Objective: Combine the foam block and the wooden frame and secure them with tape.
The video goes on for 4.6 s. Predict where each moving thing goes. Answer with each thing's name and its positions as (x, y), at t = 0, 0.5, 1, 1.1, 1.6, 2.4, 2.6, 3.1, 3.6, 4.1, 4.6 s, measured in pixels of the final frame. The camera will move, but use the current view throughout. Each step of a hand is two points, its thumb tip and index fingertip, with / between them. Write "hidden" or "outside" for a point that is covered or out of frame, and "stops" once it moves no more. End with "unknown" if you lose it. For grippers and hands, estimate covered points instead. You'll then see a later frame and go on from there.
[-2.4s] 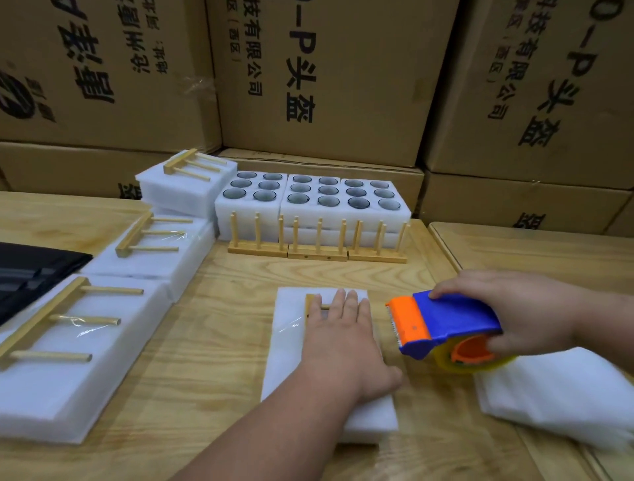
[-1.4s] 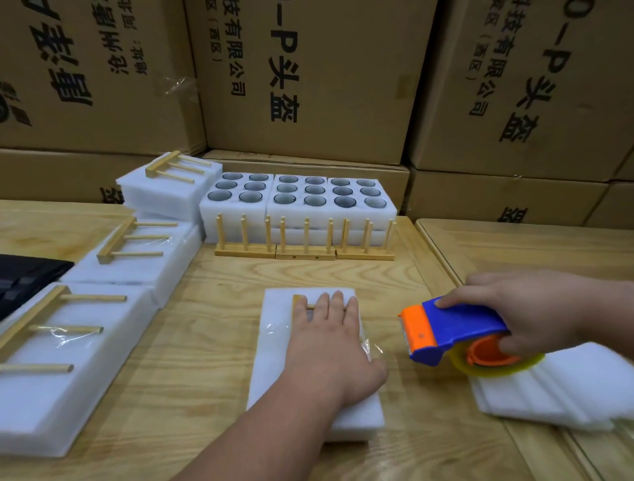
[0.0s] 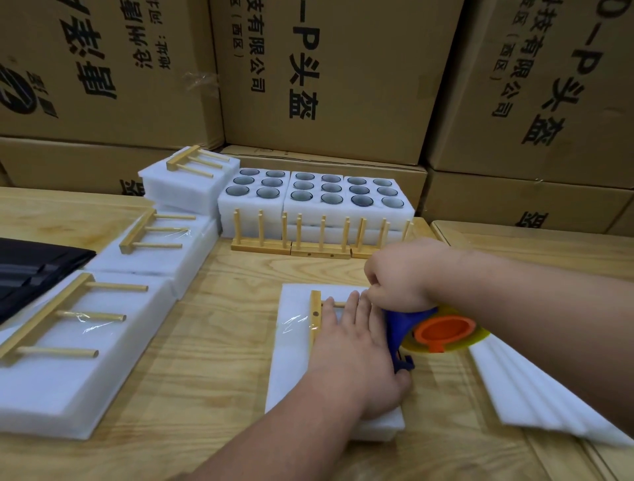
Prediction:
orange and blue tape dispenser: (428, 332) (423, 335) (420, 340) (413, 341) (451, 303) (427, 328) stops
foam block with taped wooden frame: (332, 359) (332, 359) (332, 359) (332, 359) (332, 359) (332, 359) (337, 359) (328, 363) (287, 355) hidden hidden
left hand: (405, 360)/(380, 293) (405, 360)/(380, 294) (405, 359)/(380, 295) (405, 359)/(377, 299) (398, 363)/(381, 313) (290, 328)/(277, 294) (287, 365)/(297, 353) (292, 378)/(291, 337) (238, 397)/(240, 359) unknown
right hand: (369, 285)/(383, 290) (360, 275)/(377, 289) (361, 278)/(373, 291) (355, 282)/(366, 291) (417, 269)/(436, 264) (380, 357)/(376, 324) (376, 347)/(364, 317) (360, 375)/(351, 340) (319, 383)/(312, 357) unknown

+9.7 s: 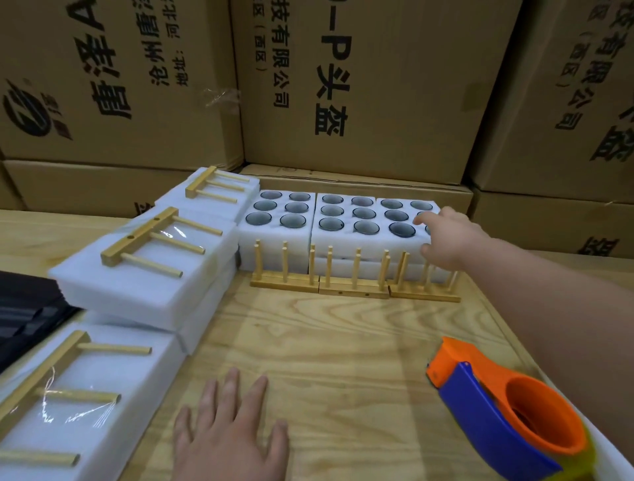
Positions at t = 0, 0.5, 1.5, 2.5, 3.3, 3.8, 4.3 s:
foam block holding six glass cups: (413, 221) (412, 219) (426, 204) (369, 479) outside outside outside
left hand: (282, 419)/(271, 351) (288, 444)/(269, 419) (283, 399)/(264, 347) (279, 410)/(260, 360) (278, 416)/(259, 365) stops
right hand: (424, 246)/(415, 223) (414, 248)/(393, 233) (449, 213)/(442, 184) outside (329, 377)/(343, 329) (432, 364)/(428, 333) outside

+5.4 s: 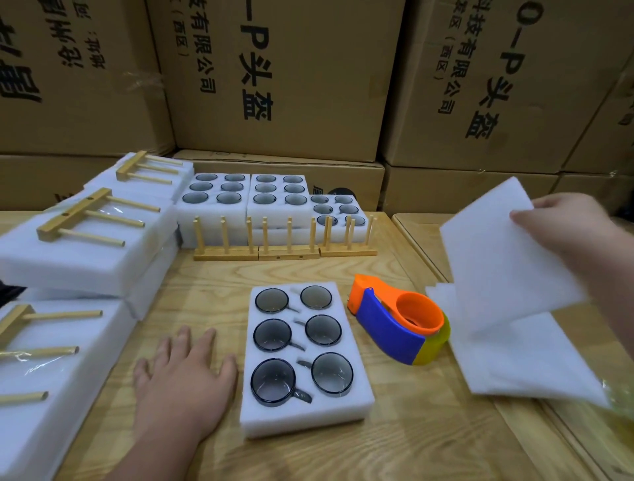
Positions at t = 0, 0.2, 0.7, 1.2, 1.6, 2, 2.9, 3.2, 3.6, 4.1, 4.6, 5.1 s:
foam block holding six glass cups: (302, 352) (302, 352) (302, 352) (302, 352) (302, 352) (302, 352) (302, 352) (302, 352) (302, 352) (302, 352) (310, 422) (311, 425)
thin white foam sheet: (507, 256) (476, 229) (324, 325) (310, 339) (309, 341) (308, 339) (305, 345) (305, 346) (307, 345) (306, 345) (306, 348) (308, 350)
left hand: (228, 348)/(210, 320) (229, 348)/(209, 321) (228, 350)/(207, 321) (228, 351)/(207, 321) (228, 350)/(207, 321) (227, 348)/(218, 322) (222, 377)/(245, 336) (224, 378)/(245, 340) (227, 377)/(246, 337) (224, 378)/(246, 337) (219, 373)/(242, 345) (220, 356)/(218, 322)
right hand: (515, 211)/(517, 212) (498, 185)/(492, 187) (354, 282)/(345, 282) (330, 298)/(336, 290) (328, 309)/(339, 295) (359, 314)/(341, 305) (366, 319)/(346, 328) (365, 319)/(347, 329) (366, 320)/(343, 317) (364, 320)/(343, 317) (362, 323)/(340, 321) (385, 296)/(367, 296)

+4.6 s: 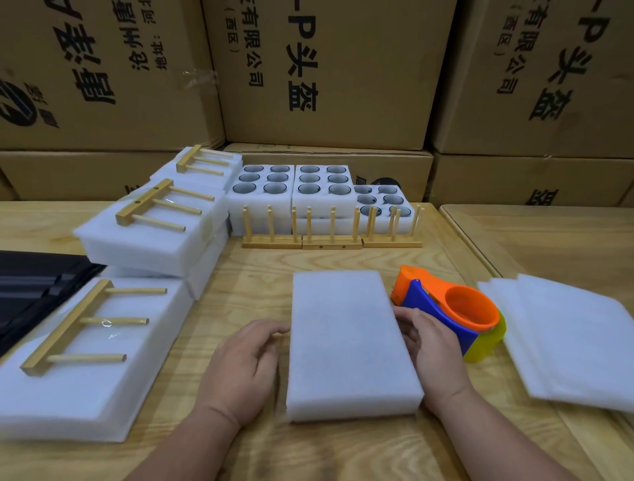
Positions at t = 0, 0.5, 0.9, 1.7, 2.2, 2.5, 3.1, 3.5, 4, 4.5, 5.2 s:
wooden frame with three pegs: (332, 234) (332, 234) (332, 234) (330, 231) (334, 206) (344, 216) (345, 306) (349, 313) (348, 314) (335, 283) (352, 306)
left hand: (267, 352)/(288, 327) (268, 337)/(265, 305) (270, 334)/(267, 299) (270, 336)/(267, 300) (270, 336)/(265, 304) stops
right hand: (408, 315)/(385, 311) (434, 288)/(415, 287) (354, 214)/(348, 217) (343, 221)/(334, 224) (357, 190)/(348, 193) (363, 199)/(362, 206) (370, 295)/(367, 300) (373, 302)/(375, 303) (380, 315)/(378, 314) (381, 269)/(376, 275) (381, 289)/(385, 306)

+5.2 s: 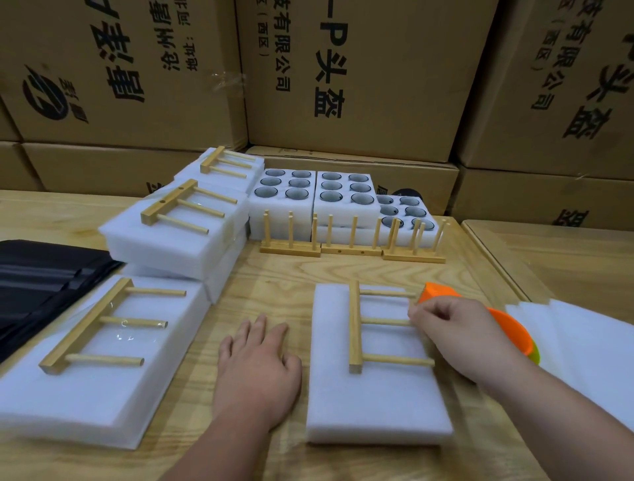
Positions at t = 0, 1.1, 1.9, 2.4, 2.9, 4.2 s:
orange and blue tape dispenser: (490, 327) (490, 327) (464, 337) (467, 297) (427, 227) (380, 217)
wooden frame with three pegs: (376, 323) (369, 335) stops
left hand: (286, 350)/(281, 315) (288, 348)/(284, 315) (286, 350)/(283, 316) (287, 349)/(283, 315) (289, 351)/(287, 310) (338, 224)/(346, 198)
right hand: (408, 307)/(411, 326) (358, 332)/(355, 331) (446, 317)/(487, 337) (458, 301)/(483, 322) (461, 212)/(430, 203) (391, 255)/(382, 234)

